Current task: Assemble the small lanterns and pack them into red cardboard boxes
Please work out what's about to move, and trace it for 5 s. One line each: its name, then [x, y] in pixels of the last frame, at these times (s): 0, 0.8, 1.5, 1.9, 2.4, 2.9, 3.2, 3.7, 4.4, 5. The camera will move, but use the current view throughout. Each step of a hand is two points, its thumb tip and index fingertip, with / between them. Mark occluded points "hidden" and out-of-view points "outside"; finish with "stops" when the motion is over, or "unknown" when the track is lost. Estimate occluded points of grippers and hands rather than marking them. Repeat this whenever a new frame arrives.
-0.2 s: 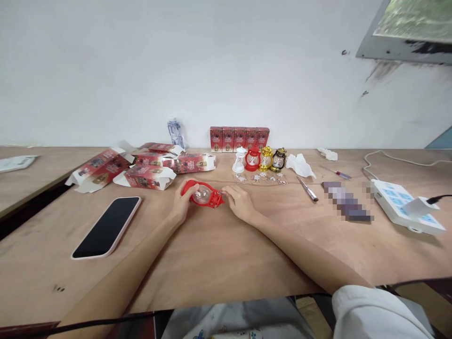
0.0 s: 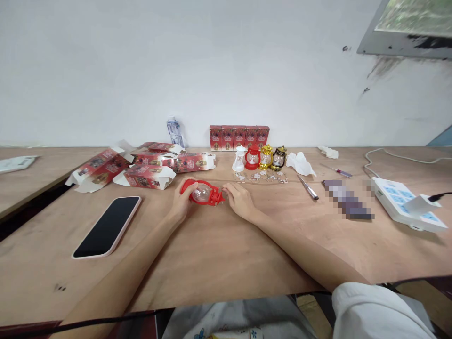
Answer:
red mini lantern: [202, 192] [202, 187] [217, 189] [232, 182] [232, 180] stops
red cardboard box: [146, 176] [146, 176] [146, 176] [146, 176] [146, 173] [193, 185] [194, 186] [199, 184] [202, 182] [203, 182]
left hand: [198, 183]/[196, 184] [198, 181]/[190, 182] [205, 186]/[208, 187] [178, 183]/[175, 175] [162, 175]/[162, 171] [203, 195]/[207, 190] [205, 195]/[206, 190] [207, 199]/[208, 191] [202, 205]/[210, 191] [204, 207]/[212, 193]
right hand: [226, 189]/[221, 192] [227, 188]/[226, 186] [217, 196]/[226, 178] [226, 186]/[239, 174] [224, 194]/[230, 179] [216, 202]/[214, 191] [217, 201]/[217, 198] [219, 203]/[218, 199] [228, 195]/[221, 199] [223, 199]/[216, 194]

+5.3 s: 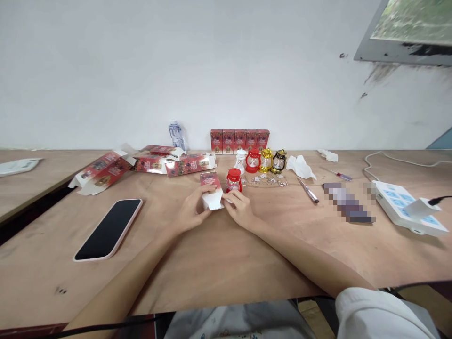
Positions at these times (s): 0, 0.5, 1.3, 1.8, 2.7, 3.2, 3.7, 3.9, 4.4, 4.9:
red cardboard box: [210, 188] [207, 185] [189, 196] [190, 198] [188, 198] [189, 199] [186, 199] [185, 199] [188, 199] [193, 193]
left hand: [211, 207]/[216, 191] [219, 207]/[214, 193] [213, 205]/[211, 203] [213, 208]/[212, 208] [211, 207]/[217, 207] [212, 211]/[214, 203] [216, 213]/[218, 204] [216, 214]/[218, 206] [221, 218]/[221, 204] [213, 205]/[222, 194]
right hand: [225, 199]/[219, 200] [228, 204]/[222, 187] [226, 203]/[218, 194] [225, 197]/[221, 197] [218, 211]/[220, 202] [216, 207]/[222, 201] [213, 209]/[220, 201] [213, 210]/[220, 202] [212, 209]/[217, 205] [215, 206]/[222, 196]

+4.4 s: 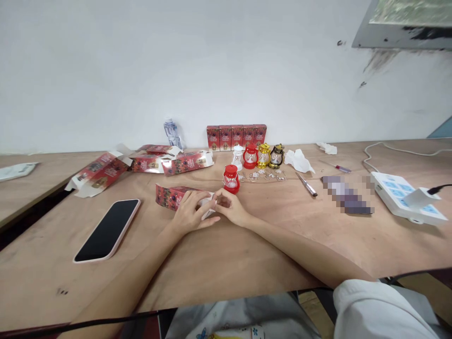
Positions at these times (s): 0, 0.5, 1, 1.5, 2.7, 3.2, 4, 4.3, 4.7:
red mini lantern: [231, 178] [231, 178] [231, 178] [231, 178] [206, 168] [210, 168] [214, 177] [214, 179] [212, 183]
red cardboard box: [182, 198] [188, 192] [188, 193] [207, 180] [215, 200] [213, 197] [215, 197] [215, 200] [214, 201]
left hand: [219, 215]/[217, 202] [210, 202]/[218, 191] [209, 203]/[218, 195] [222, 223]/[222, 190] [217, 201]/[196, 173] [216, 203]/[197, 174] [218, 205]/[205, 172] [217, 204]/[207, 173] [216, 205]/[208, 178]
right hand: [209, 207]/[214, 202] [212, 204]/[219, 193] [211, 207]/[219, 193] [213, 208]/[213, 189] [210, 165]/[222, 133] [211, 176]/[209, 147] [214, 185]/[210, 168] [215, 187]/[204, 162] [214, 186]/[202, 161]

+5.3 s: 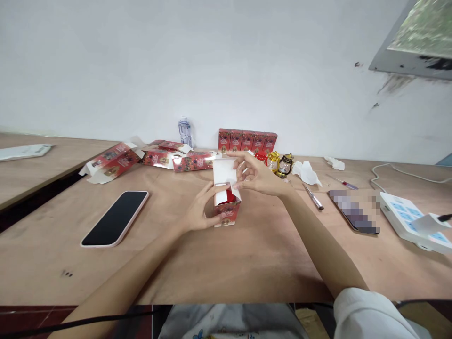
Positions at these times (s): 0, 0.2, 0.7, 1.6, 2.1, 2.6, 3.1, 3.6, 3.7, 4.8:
red cardboard box: [226, 206] [225, 206] [226, 206] [226, 204] [223, 197] [226, 132] [220, 144] stops
left hand: [225, 212]/[230, 188] [225, 213]/[226, 186] [225, 210]/[225, 190] [224, 208]/[214, 178] [225, 204]/[221, 184] [223, 211]/[222, 196] stops
right hand: [234, 186]/[227, 155] [227, 186]/[227, 147] [225, 196]/[207, 184] [224, 184]/[208, 178] [230, 203]/[212, 175] [234, 138]/[226, 118] [226, 147]/[222, 134] [216, 146]/[219, 131] [214, 145]/[218, 133] [223, 140]/[225, 132]

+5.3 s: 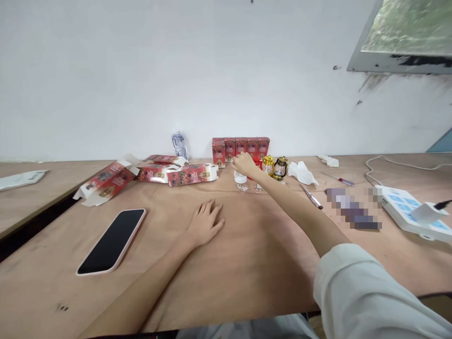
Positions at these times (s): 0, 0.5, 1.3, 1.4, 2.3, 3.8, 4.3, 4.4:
white mini lantern: [240, 174] [216, 218] [219, 206] [218, 205] [213, 207] [218, 211] stops
small button batteries: [242, 188] [242, 188] [242, 188] [242, 188] [242, 188] hidden [236, 212] [235, 214]
left hand: [222, 219]/[221, 206] [228, 219]/[221, 198] [222, 212]/[216, 203] [221, 210]/[215, 201] [217, 209]/[215, 196] [217, 214]/[219, 200] stops
right hand: [233, 162]/[236, 163] [215, 196]/[214, 206] [228, 208]/[228, 196] [224, 221]/[222, 207] [247, 202]/[238, 202] [232, 213]/[229, 210] [233, 209]/[231, 209] [235, 204]/[236, 205]

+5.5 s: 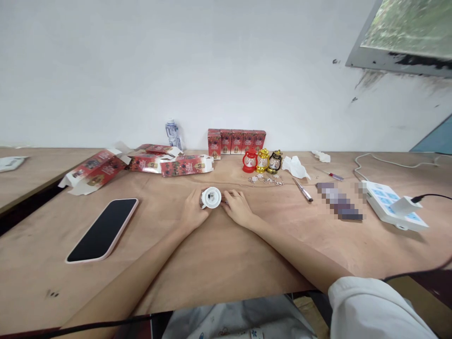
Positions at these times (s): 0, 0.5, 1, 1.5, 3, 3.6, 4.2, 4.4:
white mini lantern: [211, 198] [214, 201] [218, 206] stops
small button batteries: [228, 203] [228, 205] [222, 202] [219, 201] [220, 202] [219, 206] stops
left hand: [210, 202]/[211, 191] [212, 205]/[215, 192] [215, 209]/[220, 197] stops
right hand: [222, 203]/[220, 200] [228, 197]/[231, 194] [224, 201]/[225, 202] [225, 205]/[222, 203] [221, 210]/[219, 207] [225, 212]/[218, 217] [226, 212]/[220, 220] [226, 212]/[220, 220]

